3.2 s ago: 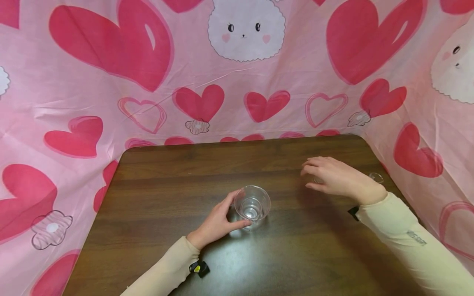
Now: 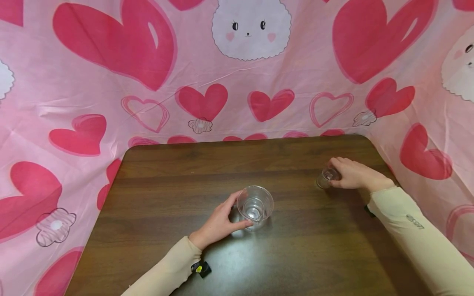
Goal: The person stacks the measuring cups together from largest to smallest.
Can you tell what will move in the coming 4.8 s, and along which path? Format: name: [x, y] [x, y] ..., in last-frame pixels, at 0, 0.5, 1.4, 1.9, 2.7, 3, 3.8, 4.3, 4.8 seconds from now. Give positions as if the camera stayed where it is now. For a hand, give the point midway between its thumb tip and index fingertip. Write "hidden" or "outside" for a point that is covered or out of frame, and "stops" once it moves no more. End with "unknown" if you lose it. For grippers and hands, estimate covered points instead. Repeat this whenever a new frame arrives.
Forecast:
medium clear measuring cup: [327, 178] [325, 179] [321, 184] [317, 186] [311, 189] [309, 191] [305, 189] [301, 186] [294, 189]
right hand: [331, 178] [330, 180] [326, 184] [322, 186] [315, 190] [314, 190] [311, 188] [308, 186] [301, 187]

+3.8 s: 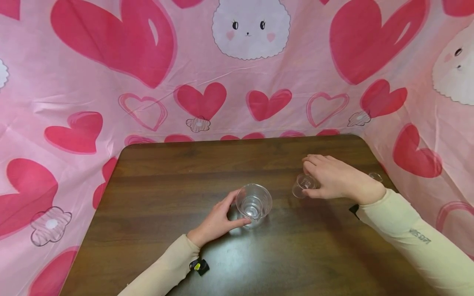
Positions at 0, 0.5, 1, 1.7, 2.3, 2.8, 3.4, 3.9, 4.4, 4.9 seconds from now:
medium clear measuring cup: [304, 186] [300, 183] [294, 185] [281, 184] [267, 186] [257, 194] [253, 200] [251, 204] stops
right hand: [308, 185] [305, 184] [299, 184] [285, 181] [268, 184] [259, 189] [253, 197] [252, 200] [250, 205] [251, 207]

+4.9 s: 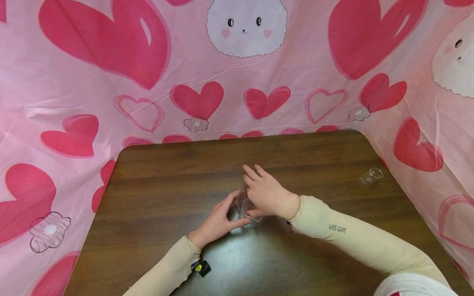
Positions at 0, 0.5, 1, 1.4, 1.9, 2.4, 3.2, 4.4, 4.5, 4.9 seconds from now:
right hand: [251, 207] [252, 198] [262, 194] [273, 190] [288, 187] [305, 187] [326, 178] [357, 177] [360, 177] [368, 178]

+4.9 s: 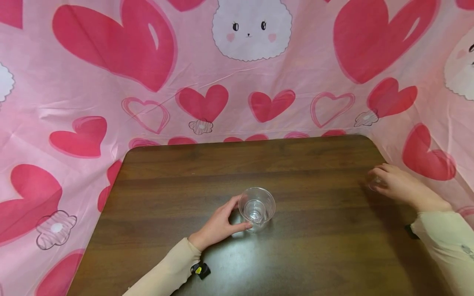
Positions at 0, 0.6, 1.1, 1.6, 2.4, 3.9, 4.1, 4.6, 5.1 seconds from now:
small clear measuring cup: [376, 181] [376, 181] [381, 181] [382, 184] [374, 187] [363, 197] [361, 197] [355, 197] [351, 197]
right hand: [375, 185] [386, 184] [387, 184] [388, 186] [385, 189] [370, 195] [368, 196] [362, 195] [358, 195]

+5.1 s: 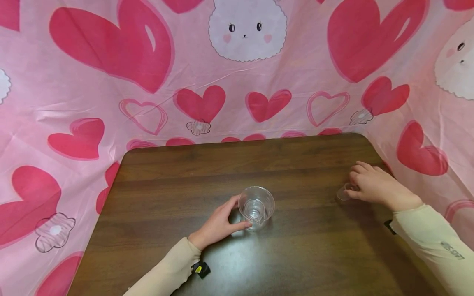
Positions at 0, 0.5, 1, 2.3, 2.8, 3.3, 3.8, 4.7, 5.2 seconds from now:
small clear measuring cup: [346, 192] [340, 193] [334, 194] [312, 196] [304, 195] [301, 191] [293, 191] [268, 191] [259, 197]
right hand: [354, 192] [348, 193] [340, 194] [314, 194] [306, 193] [306, 189] [296, 185] [272, 188] [259, 192]

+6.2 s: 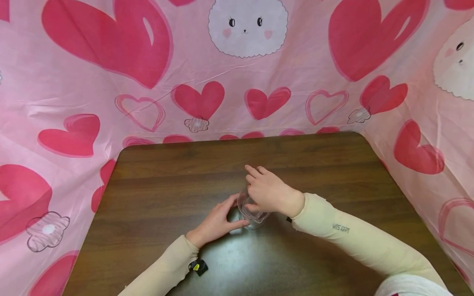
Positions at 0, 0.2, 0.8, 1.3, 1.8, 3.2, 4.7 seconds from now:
right hand: [252, 202] [253, 204] [252, 205] [253, 205] [252, 206] [266, 193] [284, 187]

